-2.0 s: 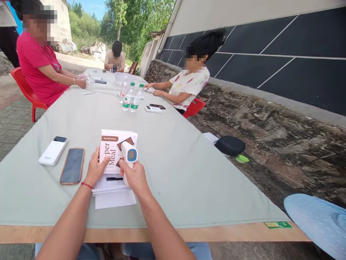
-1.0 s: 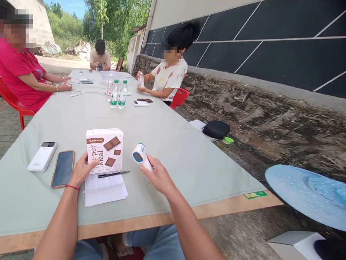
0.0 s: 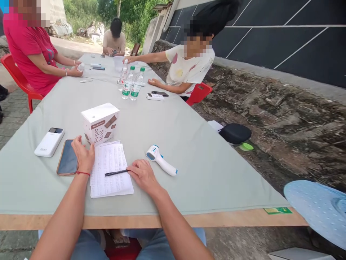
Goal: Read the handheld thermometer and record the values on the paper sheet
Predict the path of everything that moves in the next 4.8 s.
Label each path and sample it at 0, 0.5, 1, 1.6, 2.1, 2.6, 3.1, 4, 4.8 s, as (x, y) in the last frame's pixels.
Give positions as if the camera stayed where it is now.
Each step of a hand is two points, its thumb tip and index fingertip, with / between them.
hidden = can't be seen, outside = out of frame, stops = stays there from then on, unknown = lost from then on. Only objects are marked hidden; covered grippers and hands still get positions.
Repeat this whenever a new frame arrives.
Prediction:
black pen: (118, 172) (159, 164) (148, 168) (147, 168) (147, 168) (148, 168) (148, 168) (147, 167) (124, 171)
left hand: (94, 144)/(85, 136) (124, 177)/(122, 165) (127, 178)/(126, 166) (128, 179)/(126, 167) (127, 179)/(126, 167) (127, 179)/(126, 166) (127, 179)/(126, 166) (127, 180)/(126, 166) (103, 156)/(104, 151)
right hand: (130, 169)/(126, 170) (143, 157)/(144, 158) (131, 167)/(133, 171) (131, 168)/(132, 171) (132, 168)/(133, 171) (132, 168)/(134, 171) (132, 168)/(134, 171) (133, 168)/(135, 171) (137, 168)/(131, 163)

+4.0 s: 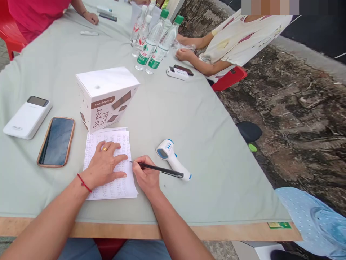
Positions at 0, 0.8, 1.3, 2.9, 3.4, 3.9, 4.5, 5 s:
white and blue infrared thermometer: (172, 159) (172, 159) (172, 159) (135, 138) (134, 138) (154, 160) (226, 188) (162, 150)
white Super Meal box: (107, 100) (107, 100) (106, 101) hidden hidden hidden (109, 122) (110, 119)
black pen: (157, 168) (123, 165) (115, 170) stops
left hand: (125, 175)/(126, 159) (99, 145)/(100, 138) (97, 120)/(81, 98) unknown
right hand: (135, 163)/(136, 167) (138, 161)/(132, 154) (131, 163)/(123, 162) (121, 142)/(120, 148) (121, 142)/(120, 153) (131, 163)/(130, 167) (178, 186)/(168, 160) (155, 158)/(154, 148)

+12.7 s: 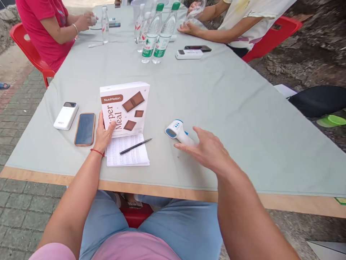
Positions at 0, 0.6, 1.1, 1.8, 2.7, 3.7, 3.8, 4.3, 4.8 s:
white and blue infrared thermometer: (181, 135) (150, 130) (133, 134) (134, 132) (177, 128) (184, 136) stops
white Super Meal box: (124, 109) (123, 111) (121, 111) (120, 110) (121, 113) (123, 96) stops
black pen: (136, 146) (136, 146) (136, 146) (136, 146) (136, 146) (132, 143) (146, 131) (168, 138) (156, 136)
left hand: (116, 121)/(108, 109) (114, 120)/(105, 109) (111, 117)/(106, 110) (110, 118)/(107, 112) (116, 125)/(109, 121) (112, 116)/(103, 103) (115, 123)/(107, 107) (134, 156)/(137, 145) (139, 157)/(141, 145)
right hand: (175, 143)/(188, 133) (144, 138)/(141, 138) (126, 139)/(127, 145) (127, 138)/(128, 144) (174, 135)/(180, 126) (146, 140)/(142, 143) (149, 136)/(148, 138) (147, 140)/(150, 139) (147, 141)/(149, 144)

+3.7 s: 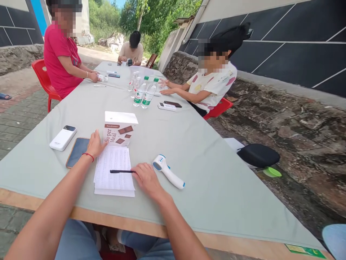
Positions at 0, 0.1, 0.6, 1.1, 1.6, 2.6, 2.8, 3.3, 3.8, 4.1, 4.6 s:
black pen: (123, 171) (135, 163) (151, 172) (141, 167) (139, 167) (140, 168) (139, 167) (139, 167) (138, 167) (140, 167) (137, 175)
left hand: (108, 143)/(102, 130) (109, 149)/(104, 135) (123, 185)/(127, 174) (127, 187)/(130, 174) stops
right hand: (135, 170)/(131, 172) (138, 167)/(137, 169) (136, 170)/(138, 170) (135, 171)/(137, 174) (134, 172)/(136, 175) (136, 172)/(137, 175) (136, 172)/(138, 175) (136, 172)/(138, 175) (136, 173)/(138, 176) (137, 172)/(139, 175) (144, 169)/(141, 165)

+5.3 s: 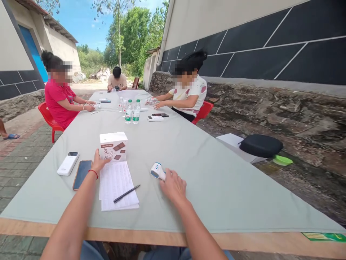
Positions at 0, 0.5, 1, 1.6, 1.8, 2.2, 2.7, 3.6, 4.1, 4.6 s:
white and blue infrared thermometer: (159, 173) (158, 169) (133, 172) (126, 166) (126, 166) (125, 166) (143, 187) (171, 186) stops
white Super Meal box: (114, 147) (114, 158) (114, 162) (115, 162) (115, 163) (115, 163) (115, 164) (113, 146) stops
black pen: (126, 194) (126, 194) (126, 194) (126, 194) (126, 194) (126, 194) (126, 194) (126, 194) (131, 192) (152, 199)
printed white paper sheets: (117, 186) (117, 186) (117, 186) (117, 186) (117, 186) (117, 186) (117, 186) (117, 186) (122, 190) (128, 192)
left hand: (111, 158)/(102, 149) (109, 163)/(103, 157) (108, 169)/(106, 164) (112, 172)/(108, 165) (112, 172)/(108, 165) (112, 172)/(108, 165) (111, 171)/(108, 166) (108, 156)/(103, 153) (111, 171)/(106, 168) (111, 167)/(107, 166)
right hand: (163, 180)/(163, 172) (154, 174)/(154, 172) (127, 176)/(128, 185) (122, 170)/(122, 176) (122, 169)/(122, 176) (121, 170)/(122, 177) (138, 200)/(131, 197) (142, 189)/(136, 183) (139, 193)/(134, 191) (140, 196)/(142, 191)

